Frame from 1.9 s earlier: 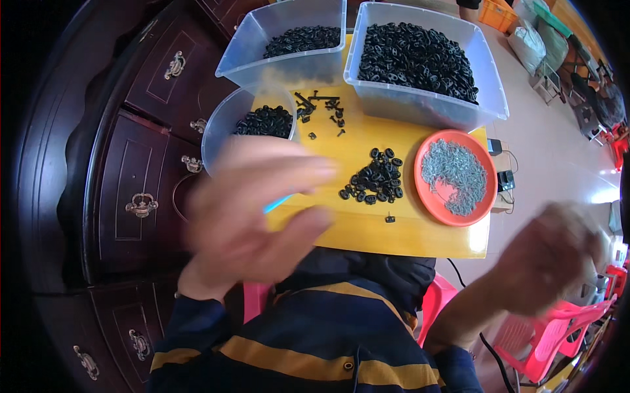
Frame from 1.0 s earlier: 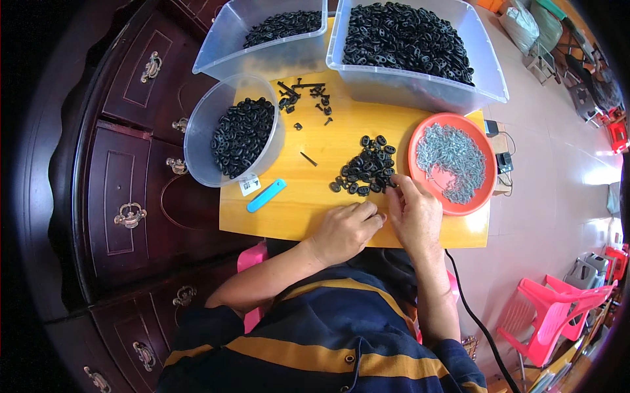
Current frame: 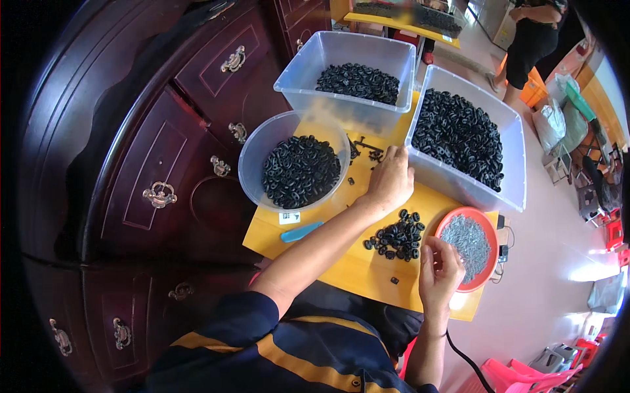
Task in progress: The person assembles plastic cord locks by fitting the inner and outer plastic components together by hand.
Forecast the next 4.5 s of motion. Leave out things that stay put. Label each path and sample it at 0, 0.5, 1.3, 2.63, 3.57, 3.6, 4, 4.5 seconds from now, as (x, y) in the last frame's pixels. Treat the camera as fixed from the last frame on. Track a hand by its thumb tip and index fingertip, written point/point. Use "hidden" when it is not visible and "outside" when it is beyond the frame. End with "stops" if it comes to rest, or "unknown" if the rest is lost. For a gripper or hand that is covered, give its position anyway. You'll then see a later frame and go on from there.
left hand: (410, 169)/(404, 156) (397, 144)/(400, 120) (395, 123)/(393, 128) (393, 128)/(389, 130) (347, 271)/(343, 277) (347, 273)/(342, 279) (353, 294)/(350, 296) (353, 279)/(351, 281)
right hand: (427, 248)/(431, 242) (439, 212)/(451, 196) (469, 182)/(472, 174) (468, 177)/(482, 164) (357, 106)/(354, 103) (357, 107)/(355, 104) (357, 124)/(355, 124) (370, 138)/(370, 130)

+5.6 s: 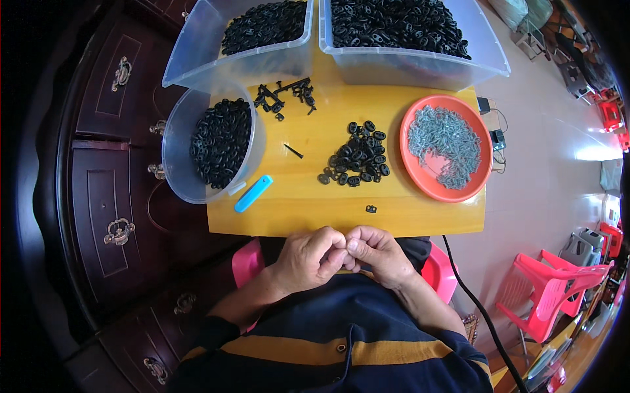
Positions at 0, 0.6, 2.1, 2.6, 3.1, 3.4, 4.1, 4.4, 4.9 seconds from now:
black cord lock inner plunger: (371, 209) (371, 209) (359, 206) stops
small metal spring: hidden hidden (346, 206) (358, 200) (355, 204) (357, 204) (358, 203) (362, 200) (368, 194)
left hand: (344, 251)/(339, 247) (348, 232)/(346, 231) (341, 206)/(339, 206) (353, 202)/(351, 203) (350, 204)/(348, 207) (350, 202)/(348, 205) (351, 203)/(350, 205) stops
right hand: (351, 240)/(344, 249) (362, 227)/(353, 231) (362, 207)/(357, 202) (368, 205)/(368, 196) (367, 204)/(366, 199) (366, 204)/(365, 198) (366, 204)/(367, 198) (368, 203)/(371, 201) (364, 205)/(367, 204)

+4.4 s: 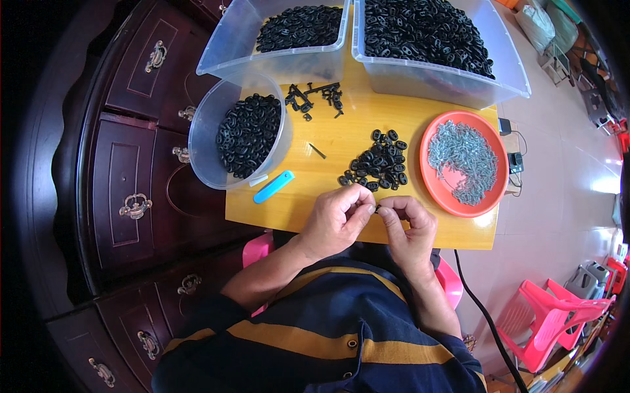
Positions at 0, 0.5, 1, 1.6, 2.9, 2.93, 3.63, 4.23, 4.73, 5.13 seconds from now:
black cord lock inner plunger: (378, 209) (377, 209) (395, 198) (402, 197) (390, 202) (391, 202) (384, 207) (387, 204) hidden hidden
black oval cord lock shell: hidden hidden hidden hidden (367, 194) (368, 194) (372, 201) (379, 203) (384, 202) (391, 200)
small metal spring: (378, 205) (385, 200) (391, 195) (399, 192) (385, 198) (385, 199) (380, 204) hidden hidden hidden
left hand: (371, 205)/(370, 208) (371, 208)/(369, 210) (359, 197)/(358, 178) (366, 198)/(366, 183) (365, 203)/(372, 184) (366, 204)/(372, 185) (369, 211)/(379, 192) (377, 212)/(387, 194) (382, 216)/(397, 191) (388, 206)/(397, 185)
right hand: (383, 208)/(387, 206) (380, 210)/(383, 209) (399, 199)/(400, 193) (409, 196)/(409, 189) (397, 202)/(398, 195) (396, 202)/(397, 195) (390, 206)/(392, 198) (390, 205)/(392, 197) (390, 206)/(384, 202) (401, 199)/(393, 198)

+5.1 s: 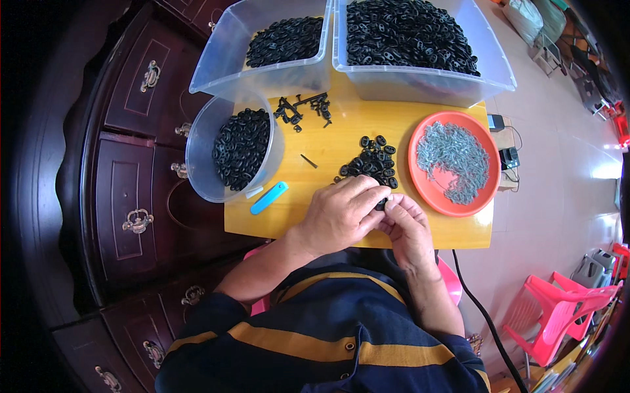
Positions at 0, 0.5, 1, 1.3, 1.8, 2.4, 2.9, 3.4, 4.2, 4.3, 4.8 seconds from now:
black oval cord lock shell: hidden hidden hidden hidden (364, 194) (364, 194) (364, 194) (364, 194) (366, 192) (364, 189) (383, 204)
left hand: (379, 210)/(386, 190) (378, 212)/(385, 195) (386, 214)/(387, 202) (375, 209)/(379, 198) (292, 84)/(291, 62) (192, 78)/(200, 35) (63, 247)/(41, 167) (356, 220)/(356, 199) (365, 196)/(364, 190) (364, 194)/(365, 187) (375, 203)/(382, 199)
right hand: (392, 203)/(384, 203) (393, 202)/(385, 204) (396, 203)/(387, 209) (390, 204)/(381, 207) (415, 193)/(405, 197) (407, 196)/(399, 197) (403, 200)/(396, 200) (427, 190)/(418, 187) (406, 197)/(400, 192) (401, 199)/(397, 193) (393, 203)/(387, 204)

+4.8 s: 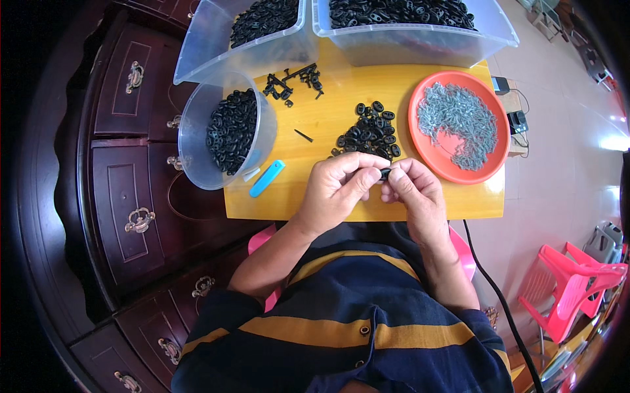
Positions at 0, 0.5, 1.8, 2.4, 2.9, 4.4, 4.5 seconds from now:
black cord lock inner plunger: hidden (369, 166) (408, 176) hidden hidden hidden hidden
left hand: (376, 174)/(383, 169) (370, 177)/(371, 161) (404, 175)/(405, 174) (444, 141)/(445, 136) (443, 127)/(440, 124) (375, 218)/(388, 203) (375, 219)/(389, 205)
right hand: (395, 173)/(389, 174) (400, 165)/(392, 170) (414, 178)/(403, 175) (378, 197)/(375, 199) (384, 201)/(378, 194) (384, 209)/(379, 215) (384, 209)/(379, 215)

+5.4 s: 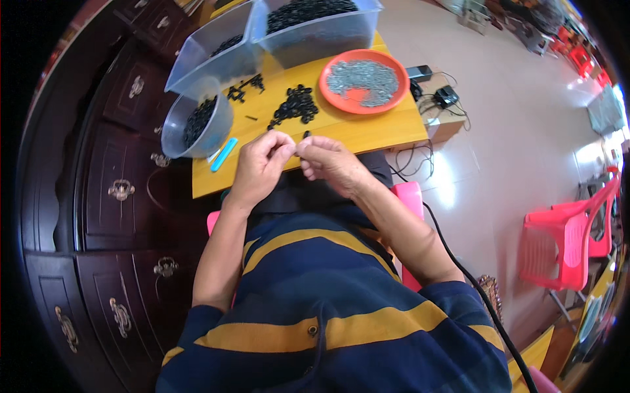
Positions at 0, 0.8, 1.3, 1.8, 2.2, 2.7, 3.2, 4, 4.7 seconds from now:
black cord lock inner plunger: hidden hidden hidden hidden hidden (305, 152) (305, 152) (303, 156) (334, 122)
small metal spring: (296, 151) (301, 150) hidden hidden hidden (297, 147) (296, 148) (299, 154) (334, 114)
left hand: (290, 148)/(289, 149) (296, 153)/(297, 154) (298, 152)/(301, 156) (297, 152)/(301, 155) (300, 150)/(302, 147) (292, 148)/(294, 148) (291, 151)/(293, 152) (295, 153)/(295, 154) (311, 137)/(307, 128)
right hand: (300, 148)/(299, 156) (307, 149)/(306, 155) (306, 147)/(306, 153) (306, 147)/(307, 152) (310, 144)/(310, 152) (307, 144)/(305, 145) (306, 151)/(300, 145) (305, 153)/(307, 143) (340, 119)/(345, 114)

